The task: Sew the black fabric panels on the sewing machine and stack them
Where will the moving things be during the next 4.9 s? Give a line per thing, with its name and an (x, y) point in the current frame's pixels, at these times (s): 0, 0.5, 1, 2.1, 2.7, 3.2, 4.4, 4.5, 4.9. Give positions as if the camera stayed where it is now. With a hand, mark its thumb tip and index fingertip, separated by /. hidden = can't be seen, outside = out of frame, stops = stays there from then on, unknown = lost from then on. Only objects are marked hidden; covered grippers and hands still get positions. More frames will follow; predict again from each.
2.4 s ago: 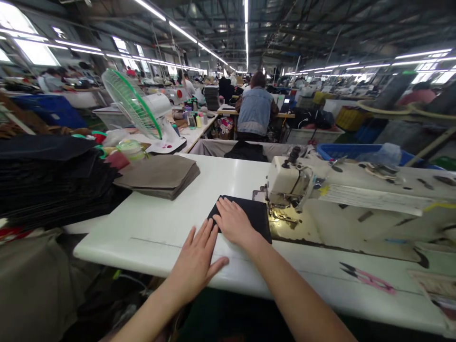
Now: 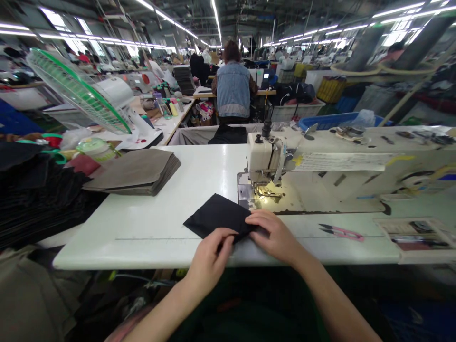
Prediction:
black fabric panel: (221, 219) (234, 224) (232, 224) hidden hidden hidden hidden hidden hidden
black fabric panel with olive-grey reverse: (135, 169) (135, 169) (135, 169) (135, 169) (127, 166) hidden (227, 219) (229, 221) (233, 228)
left hand: (231, 237)/(236, 237) (217, 215)/(214, 226) (211, 220)/(217, 227) (196, 165)/(200, 165) (154, 173)/(145, 183) unknown
right hand: (255, 231)/(245, 225) (256, 213)/(255, 219) (256, 211)/(252, 214) (270, 210)/(265, 207) (267, 208)/(261, 211) (267, 208)/(262, 211) (276, 184)/(279, 190) (275, 185)/(279, 189) (274, 286)/(253, 252)

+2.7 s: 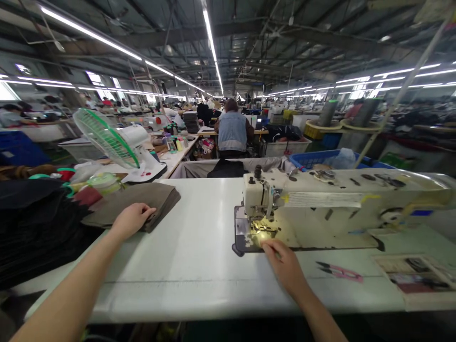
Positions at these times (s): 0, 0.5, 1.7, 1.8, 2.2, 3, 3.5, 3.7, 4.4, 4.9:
black fabric panel with olive-grey reverse: (135, 200) hidden (226, 256) (228, 259) (232, 266) (234, 257) (234, 261) (234, 260) (230, 264) (228, 264)
right hand: (265, 244)/(260, 248) (265, 244)/(261, 248) (272, 220)/(275, 226) (271, 220)/(275, 224) outside/(253, 297) (258, 251)/(253, 247) (257, 252)/(251, 249) (257, 252)/(251, 249) (256, 253)/(252, 254) (254, 256)/(239, 249)

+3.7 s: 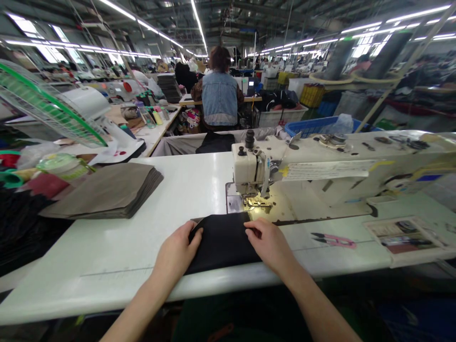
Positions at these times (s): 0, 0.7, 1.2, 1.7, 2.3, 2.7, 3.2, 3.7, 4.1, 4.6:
black fabric panel with olive-grey reverse: (224, 241) (222, 245) (219, 245) (217, 245) (216, 226) (214, 224) (215, 221) (216, 195) (215, 190) (214, 190)
left hand: (200, 229)/(197, 236) (189, 229)/(188, 235) (200, 234)/(214, 226) (233, 243)/(236, 220) (243, 233)/(246, 210) (242, 232)/(245, 209) (239, 261)/(254, 245) (236, 223)/(247, 213) (235, 213)/(244, 204) (235, 210)/(237, 194)
right hand: (249, 230)/(243, 228) (248, 232)/(244, 232) (246, 234)/(230, 228) (252, 241)/(244, 230) (249, 225)/(243, 216) (249, 224)/(242, 215) (258, 251)/(248, 242) (249, 216)/(244, 213) (249, 223)/(245, 214) (251, 227)/(247, 218)

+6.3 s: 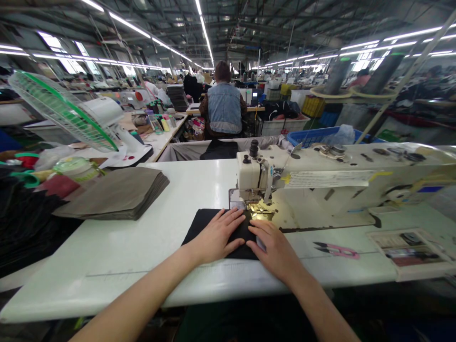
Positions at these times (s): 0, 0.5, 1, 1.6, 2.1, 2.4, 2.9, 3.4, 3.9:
black fabric panel with olive-grey reverse: (219, 233) (219, 230) (219, 222) (218, 198) (218, 197) (217, 202) (215, 235) (217, 257) (229, 273)
left hand: (244, 242)/(248, 219) (245, 239)/(248, 216) (241, 261)/(256, 247) (238, 219)/(248, 212) (238, 217)/(244, 204) (237, 228)/(238, 208) (236, 271)/(243, 248) (247, 261)/(248, 257) (234, 225)/(230, 231)
right hand: (250, 240)/(246, 229) (251, 237)/(246, 226) (258, 253)/(249, 245) (249, 221)/(247, 217) (254, 234)/(249, 221) (259, 230)/(254, 227) (263, 228)/(258, 229) (252, 240)/(252, 241) (255, 240)/(253, 240)

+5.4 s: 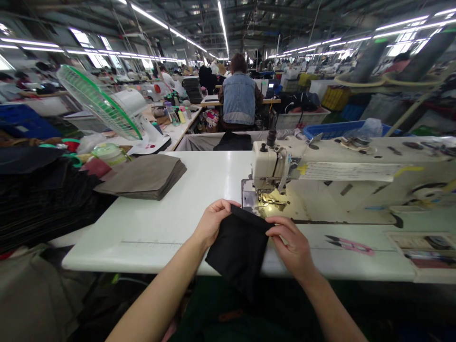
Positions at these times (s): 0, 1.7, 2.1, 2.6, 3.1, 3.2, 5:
black fabric panel with olive-grey reverse: (239, 247) (219, 150) hidden hidden hidden hidden hidden
black fabric panel with olive-grey reverse: (142, 174) (142, 174) (142, 174) (142, 176) (235, 223) (238, 236) (248, 231)
left hand: (236, 210)/(228, 213) (189, 177)/(195, 177) (166, 188)/(159, 191) (157, 174)/(157, 182) (248, 272)/(253, 271) (243, 292)/(250, 292) (223, 231)/(225, 229)
right hand: (276, 232)/(267, 237) (272, 225)/(273, 222) (274, 226)/(274, 223) (274, 224)/(273, 224) (263, 267)/(246, 241) (284, 274)/(258, 258) unknown

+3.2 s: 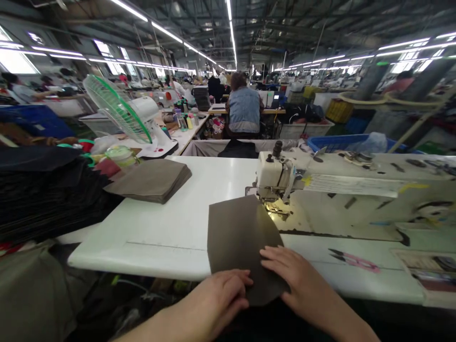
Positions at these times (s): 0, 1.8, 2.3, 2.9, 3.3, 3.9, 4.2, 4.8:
black fabric panel with olive-grey reverse: (241, 242) (251, 238) (244, 229) (242, 235) stops
left hand: (244, 300)/(251, 301) (226, 236)/(227, 235) (223, 217)/(222, 222) (224, 219)/(219, 225) (223, 219)/(219, 224) (215, 219)/(215, 223) (215, 219)/(217, 223) (240, 233)/(242, 217)

